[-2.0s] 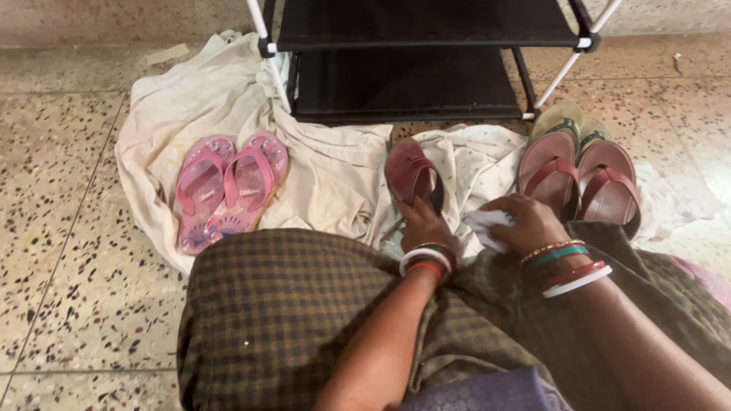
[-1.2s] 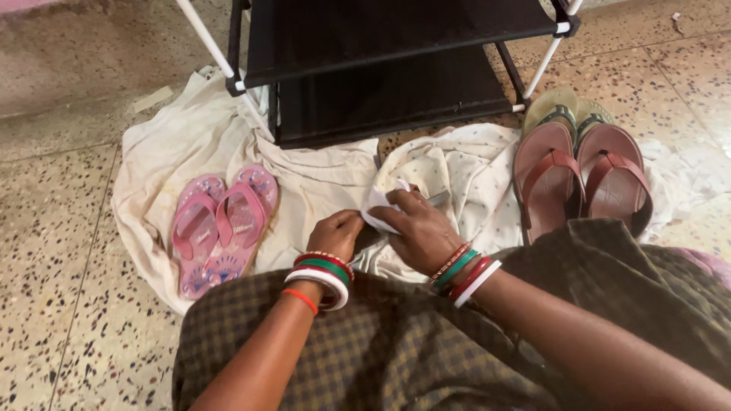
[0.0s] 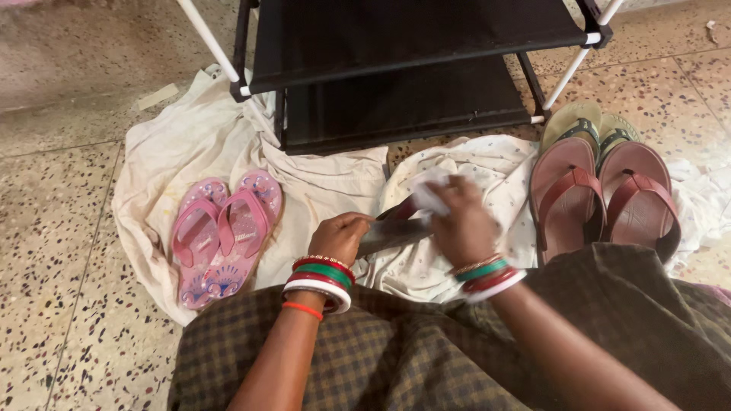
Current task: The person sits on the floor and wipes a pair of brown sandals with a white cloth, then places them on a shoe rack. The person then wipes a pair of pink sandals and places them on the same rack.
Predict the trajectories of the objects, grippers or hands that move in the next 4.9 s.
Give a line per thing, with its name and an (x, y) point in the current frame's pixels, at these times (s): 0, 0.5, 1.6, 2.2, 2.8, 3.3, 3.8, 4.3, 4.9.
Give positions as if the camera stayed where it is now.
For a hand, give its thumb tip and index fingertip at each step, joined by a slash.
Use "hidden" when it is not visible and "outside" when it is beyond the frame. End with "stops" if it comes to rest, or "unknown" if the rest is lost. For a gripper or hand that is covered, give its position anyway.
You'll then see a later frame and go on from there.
reddish-brown sandal with dark sole: (400, 227) (401, 232) (380, 239) (377, 241) (391, 233) (440, 217) (418, 250) (410, 240) (403, 233)
small white wiping cloth: (431, 194) (474, 210) (379, 214) (387, 215) (448, 213) (494, 167) (494, 199) (437, 213) (432, 199)
left hand: (365, 223)/(374, 221) (377, 249)/(368, 234) (376, 253)/(370, 228) (379, 257)/(370, 229) (394, 248)/(369, 228) (422, 196)/(408, 221) (409, 213)/(401, 223) (397, 213)/(402, 217) (394, 213)/(397, 215)
right hand: (436, 212)/(426, 186) (477, 205)/(473, 185) (388, 243)/(370, 223) (399, 240)/(385, 218) (455, 216)/(447, 197) (511, 184)/(504, 155) (501, 196)/(500, 168) (453, 246)/(432, 217) (455, 231)/(442, 201)

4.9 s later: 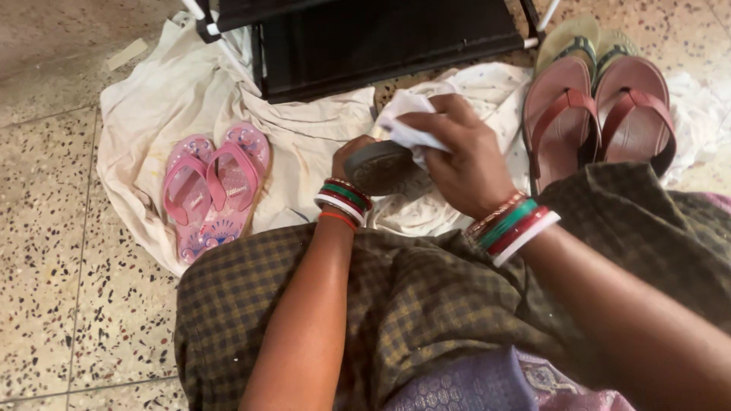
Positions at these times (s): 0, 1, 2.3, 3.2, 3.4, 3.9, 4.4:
reddish-brown sandal with dark sole: (391, 169) (371, 172) (366, 135) (380, 153) (390, 152) (372, 187) (373, 176)
small white wiping cloth: (409, 120) (448, 181) (391, 142) (417, 151) (455, 150) (405, 176) (394, 182)
left hand: (380, 150)/(383, 152) (367, 163)/(364, 153) (353, 109)/(329, 110) (332, 133)/(318, 139) (325, 130)/(315, 142) (344, 153)/(342, 160) (357, 146)/(322, 131)
right hand: (434, 152)/(418, 121) (455, 183)/(444, 165) (395, 169)/(387, 137) (420, 168)/(417, 143) (461, 154)/(465, 138) (418, 185)/(406, 160) (397, 192)/(391, 175)

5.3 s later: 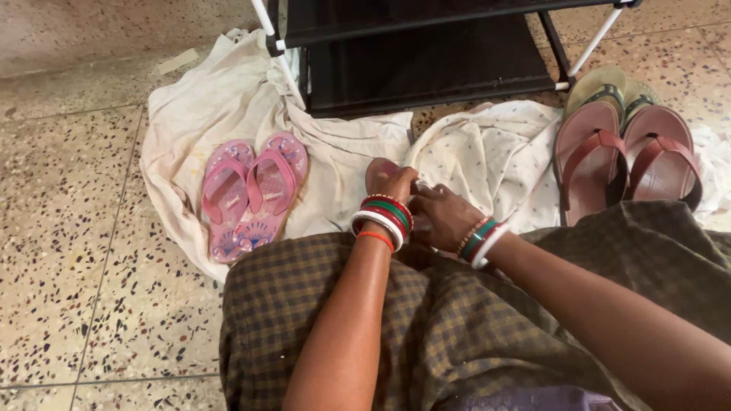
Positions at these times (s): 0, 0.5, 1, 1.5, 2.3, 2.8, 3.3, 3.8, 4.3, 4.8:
reddish-brown sandal with dark sole: (404, 205) (421, 210) (415, 212) (424, 219) (408, 203) (455, 176) (470, 177) (459, 195) (477, 195) (448, 201)
small white wiping cloth: (421, 187) (464, 238) (421, 245) (414, 189) (419, 195) (532, 208) (551, 177) (513, 166) (492, 176) (464, 178)
left hand: (413, 168)/(409, 180) (412, 167)/(413, 186) (391, 158)/(396, 167) (398, 163)/(401, 176) (395, 169)/(399, 176) (463, 169)/(455, 138) (465, 227)/(450, 173) (457, 202)/(426, 178) (466, 181)/(446, 185) (437, 187)/(424, 194)
right hand: (419, 233)/(411, 211) (471, 248)/(458, 231) (434, 265)/(423, 252) (425, 202)/(410, 191) (421, 241)/(410, 229) (538, 223)/(524, 202) (554, 193)/(549, 169) (518, 186)/(522, 153) (494, 190)/(489, 168) (470, 202)/(459, 168)

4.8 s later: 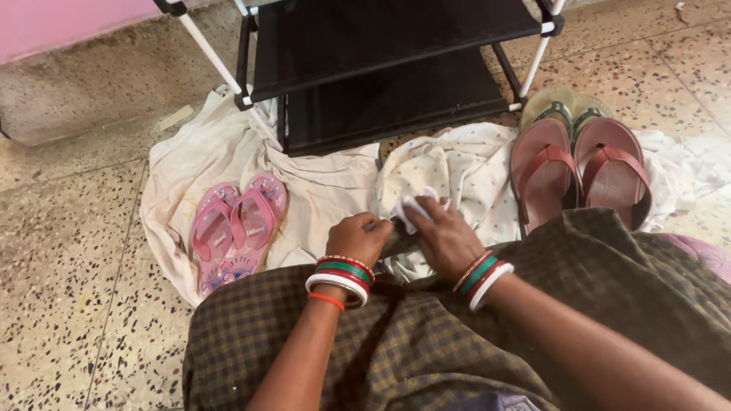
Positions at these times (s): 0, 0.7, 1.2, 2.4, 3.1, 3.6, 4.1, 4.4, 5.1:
reddish-brown sandal with dark sole: (400, 234) (384, 242) (392, 237) (442, 192) (417, 204) (401, 212) (390, 220) (382, 199) (358, 202)
small white wiping cloth: (413, 211) (398, 217) (421, 207) (494, 161) (406, 183) (353, 147) (416, 190) (405, 169) (391, 157)
left hand: (386, 222)/(380, 229) (371, 226)/(366, 230) (369, 223)/(365, 229) (364, 196)/(376, 199) (436, 210)/(400, 181) (404, 225)/(387, 196) (396, 211)/(377, 187) (387, 189)/(373, 175) (349, 196)/(351, 177)
right hand: (421, 234)/(408, 203) (411, 238)/(395, 213) (431, 228)/(421, 200) (505, 172)/(497, 142) (410, 182)/(392, 169) (368, 180)/(340, 153) (413, 179)/(418, 173) (405, 165)/(413, 153) (404, 166)/(405, 149)

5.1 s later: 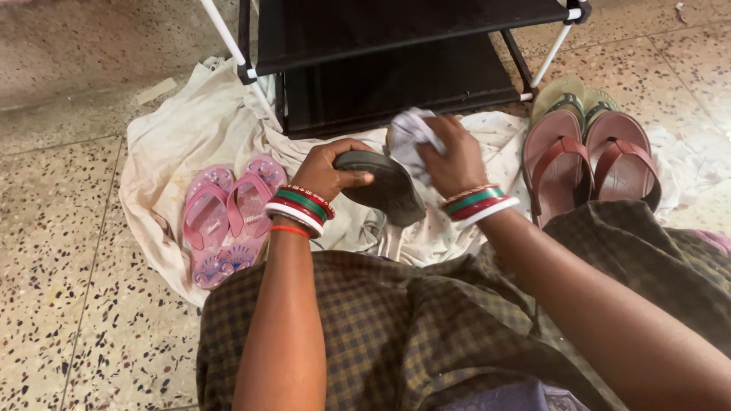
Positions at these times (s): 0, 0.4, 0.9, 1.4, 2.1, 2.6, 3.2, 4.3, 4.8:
reddish-brown sandal with dark sole: (380, 186) (375, 187) (366, 183) (400, 186) (407, 178) (401, 177) (401, 177) (400, 194) (386, 191)
small white wiping cloth: (412, 139) (429, 204) (392, 162) (446, 153) (455, 145) (425, 247) (430, 221) (445, 156) (406, 205)
left hand: (371, 180)/(373, 160) (353, 177)/(357, 157) (352, 175)/(352, 156) (394, 174)/(392, 156) (393, 136)/(396, 130) (379, 148)/(377, 146) (381, 144)/(374, 148) (358, 197)/(379, 186) (357, 178)/(355, 172)
right hand: (426, 149)/(426, 131) (429, 206)/(426, 192) (407, 184)/(398, 158) (456, 165)/(457, 139) (464, 172)/(464, 142) (433, 249)/(424, 232) (434, 232)/(427, 217) (455, 164)/(457, 146) (419, 221)/(410, 201)

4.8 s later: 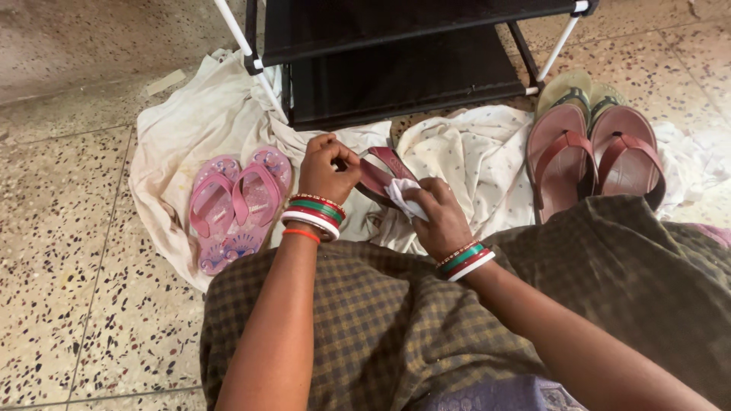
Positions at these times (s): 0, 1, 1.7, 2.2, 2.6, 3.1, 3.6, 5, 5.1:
reddish-brown sandal with dark sole: (385, 183) (436, 206) (425, 198) (421, 194) (425, 196) (417, 192) (426, 201) stops
small white wiping cloth: (404, 196) (453, 186) (447, 242) (422, 191) (443, 248) (419, 221) (456, 252) (431, 174) (450, 174)
left hand: (356, 169)/(354, 163) (419, 188)/(411, 153) (413, 191)/(412, 165) (414, 191)/(413, 164) (414, 188)/(414, 161) (407, 193)/(411, 168) (406, 190)/(410, 171) (417, 210)/(408, 192) (417, 201)/(410, 178)
right hand: (417, 213)/(408, 193) (463, 198)/(459, 179) (465, 265)/(438, 244) (421, 235)/(412, 215) (464, 272)/(439, 256) (429, 234)/(408, 218) (469, 268)/(457, 262) (433, 165)/(432, 161) (449, 164)/(448, 162)

